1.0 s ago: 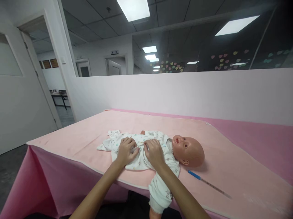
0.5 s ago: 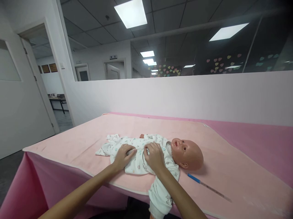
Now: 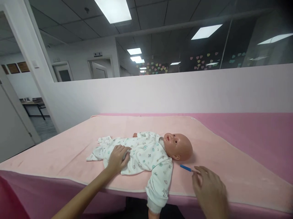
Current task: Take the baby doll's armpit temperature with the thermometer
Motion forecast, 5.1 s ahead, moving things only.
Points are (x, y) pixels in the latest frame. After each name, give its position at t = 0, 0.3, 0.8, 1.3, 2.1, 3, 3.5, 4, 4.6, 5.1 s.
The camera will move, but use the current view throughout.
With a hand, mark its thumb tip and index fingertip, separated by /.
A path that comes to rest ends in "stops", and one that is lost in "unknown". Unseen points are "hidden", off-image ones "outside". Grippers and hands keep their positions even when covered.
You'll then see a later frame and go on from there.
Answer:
glass thermometer with blue end: (197, 172) (198, 173) (198, 170) (196, 169) (170, 153) (167, 157) (208, 124) (188, 134) (194, 130) (165, 147)
left hand: (128, 154)/(131, 152) (127, 150)/(129, 151) (122, 146)/(125, 148) (123, 146)/(126, 149) (124, 147)/(126, 149) (126, 151)/(128, 152) (125, 152)/(127, 153) stops
right hand: (195, 173)/(194, 168) (205, 173)/(204, 176) (194, 165)/(201, 183) (193, 162)/(199, 174) (170, 141)/(172, 151) (177, 129)/(179, 147) (187, 122)/(180, 130) (178, 133)/(175, 140) (179, 132)/(177, 138) (164, 134)/(165, 141)

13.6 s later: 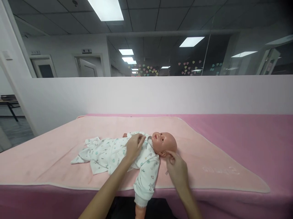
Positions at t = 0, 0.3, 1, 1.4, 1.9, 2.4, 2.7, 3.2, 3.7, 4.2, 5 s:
left hand: (145, 137)/(144, 139) (142, 145)/(145, 143) (141, 144)/(143, 143) (141, 143)/(143, 142) (143, 144)/(144, 145) (132, 149)/(135, 147) (133, 149)/(135, 147) (132, 149)/(132, 150) (133, 150)/(134, 157) (133, 152)/(134, 159) (133, 149)/(137, 148)
right hand: (168, 155)/(164, 151) (144, 144)/(139, 139) (145, 145)/(143, 138) (146, 143)/(146, 136) (147, 143)/(146, 138) (148, 144)/(145, 142) (137, 151)/(132, 146) (137, 148)/(133, 147) (138, 148)/(134, 148) (138, 148)/(135, 147) (138, 147)/(137, 146)

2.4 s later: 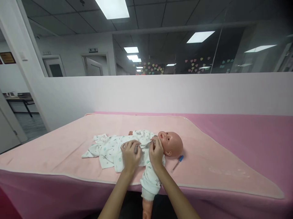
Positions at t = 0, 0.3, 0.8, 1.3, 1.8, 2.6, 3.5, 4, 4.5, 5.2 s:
left hand: (138, 147)/(141, 145) (139, 147)/(141, 146) (138, 147)/(138, 149) (139, 149)/(140, 155) (139, 150)/(140, 157) (139, 147)/(142, 147) (139, 147)/(141, 148) (139, 148)/(141, 145) (125, 149)/(130, 148) (127, 147)/(130, 148)
right hand: (154, 143)/(150, 141) (143, 150)/(138, 144) (142, 146)/(139, 146) (144, 147)/(140, 146) (144, 146)/(141, 145) (143, 146)/(143, 145) (143, 146)/(143, 146) (143, 147)/(142, 146) (143, 147)/(143, 149) (143, 147)/(143, 149)

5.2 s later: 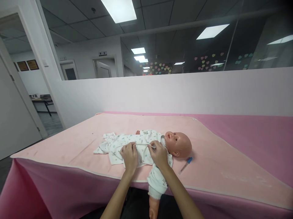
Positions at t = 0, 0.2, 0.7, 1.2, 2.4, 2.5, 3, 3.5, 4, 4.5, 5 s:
right hand: (150, 145)/(151, 148) (150, 145)/(151, 148) (150, 145)/(151, 148) (150, 145)/(151, 148) (151, 145)/(151, 148) (151, 145)/(151, 148) (152, 144)/(151, 146) (155, 143)/(151, 140) (153, 144)/(151, 142) stops

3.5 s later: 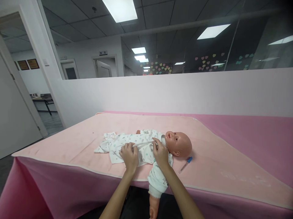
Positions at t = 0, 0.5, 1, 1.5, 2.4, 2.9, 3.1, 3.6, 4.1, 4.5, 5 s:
glass thermometer with blue end: (186, 164) (186, 164) (186, 164) (186, 164) (186, 165) (193, 169) (175, 143) hidden hidden hidden hidden
left hand: (134, 147)/(136, 148) (134, 147)/(136, 147) (134, 146)/(136, 147) (133, 146)/(135, 148) (158, 145)/(160, 143) (147, 129)/(147, 131) (149, 124)/(151, 122) (152, 124)/(154, 124) (136, 123)/(143, 124) (150, 127)/(152, 127) (150, 127)/(147, 133)
right hand: (155, 143)/(152, 139) (153, 144)/(151, 141) (154, 145)/(151, 142) (155, 143)/(152, 141) (179, 169)/(182, 175) (198, 170)/(197, 171) (181, 146)/(179, 147) (157, 129)/(156, 127) (159, 129)/(157, 131) (169, 134)/(167, 136) (180, 128)/(174, 133)

